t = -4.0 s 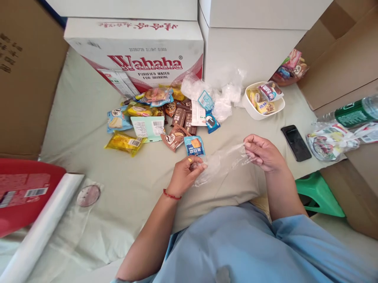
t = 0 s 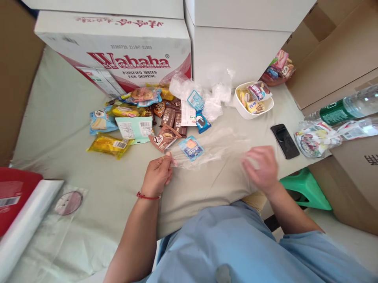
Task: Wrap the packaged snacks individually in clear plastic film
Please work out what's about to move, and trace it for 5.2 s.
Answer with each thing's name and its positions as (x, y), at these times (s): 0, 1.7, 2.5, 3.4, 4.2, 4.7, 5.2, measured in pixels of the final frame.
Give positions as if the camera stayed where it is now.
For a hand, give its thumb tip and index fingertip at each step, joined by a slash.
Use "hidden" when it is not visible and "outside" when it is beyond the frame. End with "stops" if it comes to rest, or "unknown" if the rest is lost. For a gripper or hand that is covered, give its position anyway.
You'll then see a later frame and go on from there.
clear plastic film sheet: (210, 151) (225, 167) (226, 171) (230, 162) (227, 173) (223, 179) (224, 178)
brown snack packet: (164, 139) (164, 139) (164, 139) (164, 139) (156, 134) (223, 167) (218, 165)
left hand: (175, 153)/(174, 165) (213, 172)/(216, 175) (202, 173)/(205, 165) (209, 172)/(206, 170) (211, 185)/(205, 164) (202, 191)/(199, 168) (202, 192)/(197, 167)
right hand: (243, 158)/(242, 152) (197, 199)/(193, 202) (240, 172)/(235, 166) (231, 179)/(222, 178) (163, 133)/(157, 129) (222, 152)/(220, 151) (221, 167)/(214, 161)

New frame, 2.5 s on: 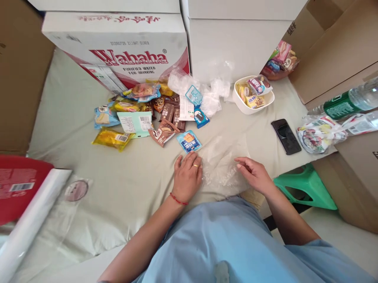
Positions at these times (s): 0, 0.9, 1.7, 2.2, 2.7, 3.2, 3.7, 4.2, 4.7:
clear plastic film sheet: (223, 165) (228, 156) (224, 167) (221, 173) (221, 172) (221, 166) (221, 166) (218, 160) (213, 149)
brown snack packet: (163, 133) (163, 133) (155, 128) (221, 161) (217, 159) (219, 158) (212, 159) (216, 157) (216, 157)
left hand: (200, 166)/(203, 159) (206, 166)/(204, 164) (208, 179)/(203, 158) (199, 184)/(197, 162) (199, 185)/(194, 160) (188, 189)/(197, 177) (189, 185)/(195, 175) (191, 185)/(194, 188) (159, 157)/(151, 151)
right hand: (237, 166)/(233, 161) (228, 173)/(220, 172) (161, 127)/(155, 123) (219, 146)/(217, 146) (218, 161)/(211, 155) (226, 171)/(222, 157) (218, 163)/(211, 158) (249, 179)/(243, 176) (240, 134)/(236, 129)

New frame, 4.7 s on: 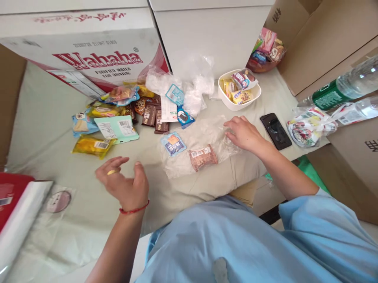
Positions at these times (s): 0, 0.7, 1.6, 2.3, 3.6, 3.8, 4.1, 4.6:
clear plastic film sheet: (201, 149) (206, 155) (203, 156) (210, 154) (243, 82) (230, 87) (226, 86) (232, 87)
brown snack packet: (203, 158) (203, 154) (200, 153) (204, 155) (243, 82) (230, 88) (225, 86) (232, 87)
left hand: (138, 163)/(128, 158) (198, 169)/(206, 157) (183, 162)/(180, 165) (203, 168)/(209, 157) (141, 212)/(137, 200) (141, 213)/(137, 201) (139, 212)/(136, 201) (136, 207)/(127, 195)
right hand: (226, 132)/(222, 127) (196, 135)/(194, 136) (205, 170)/(190, 164) (224, 149)/(225, 145) (247, 72)/(238, 71) (229, 84)/(224, 85) (223, 80)/(221, 81) (241, 144)/(235, 136)

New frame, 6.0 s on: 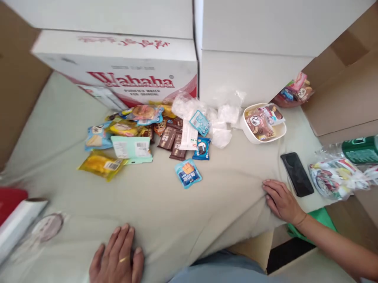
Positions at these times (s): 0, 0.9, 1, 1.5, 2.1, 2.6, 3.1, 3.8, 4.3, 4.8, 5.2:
clear plastic film sheet: (233, 101) (233, 121) (233, 125) (196, 207) (202, 203) (207, 205) (209, 227) (195, 228) (194, 218) (188, 190) (195, 191)
left hand: (135, 251)/(130, 229) (132, 251)/(133, 234) (127, 257)/(130, 243) (201, 246)/(193, 221) (191, 242)/(186, 239) (193, 244)/(195, 236) (188, 262)/(187, 250) outside/(188, 242) (161, 274)/(154, 259) (140, 241)/(128, 229) (176, 219)/(188, 221)

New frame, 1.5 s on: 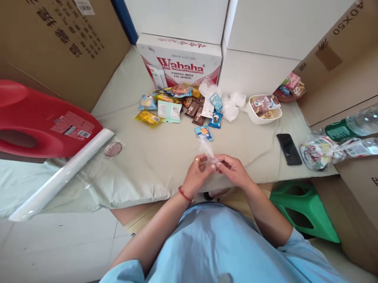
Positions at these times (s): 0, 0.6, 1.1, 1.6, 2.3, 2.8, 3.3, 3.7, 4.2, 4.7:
clear plastic film sheet: (208, 153) (212, 151) (216, 153) (217, 162) (206, 165) (206, 158) (204, 138) (207, 146) (229, 153) (230, 155)
left hand: (212, 165)/(206, 158) (205, 163)/(201, 164) (207, 161)/(207, 164) (205, 163)/(202, 167) (198, 186)/(204, 160) (187, 169)/(181, 167) (177, 148)/(170, 143) (197, 147)/(202, 159) (189, 148)/(189, 156) (219, 149)/(225, 159)
right hand: (217, 163)/(215, 163) (228, 159)/(226, 158) (212, 162)/(213, 166) (236, 153)/(234, 155) (227, 145)/(215, 151) (225, 140)/(226, 140) (232, 125)/(234, 125) (223, 143)/(224, 145) (239, 160)/(239, 162) (231, 166)/(230, 162)

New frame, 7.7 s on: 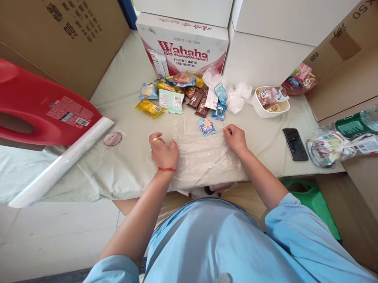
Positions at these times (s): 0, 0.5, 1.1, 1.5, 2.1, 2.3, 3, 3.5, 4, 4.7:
blue cracker packet: (207, 127) (207, 127) (207, 128) (218, 106) (221, 102) (221, 102) (221, 102) (221, 102) (213, 107) (202, 141)
mint green snack packet: (171, 101) (171, 101) (171, 101) (171, 101) (169, 101) (187, 88) (196, 144) (198, 138) stops
left hand: (173, 141)/(165, 134) (186, 152)/(186, 139) (187, 158)/(186, 144) (185, 151)/(186, 140) stops
right hand: (225, 129)/(225, 133) (236, 127)/(235, 129) (203, 123)/(206, 120) (216, 102)/(217, 99) (184, 98)/(185, 97) (202, 87)/(204, 88) (209, 140)/(207, 137) (220, 107)/(222, 103) (223, 107)/(218, 106) (198, 149)/(198, 133)

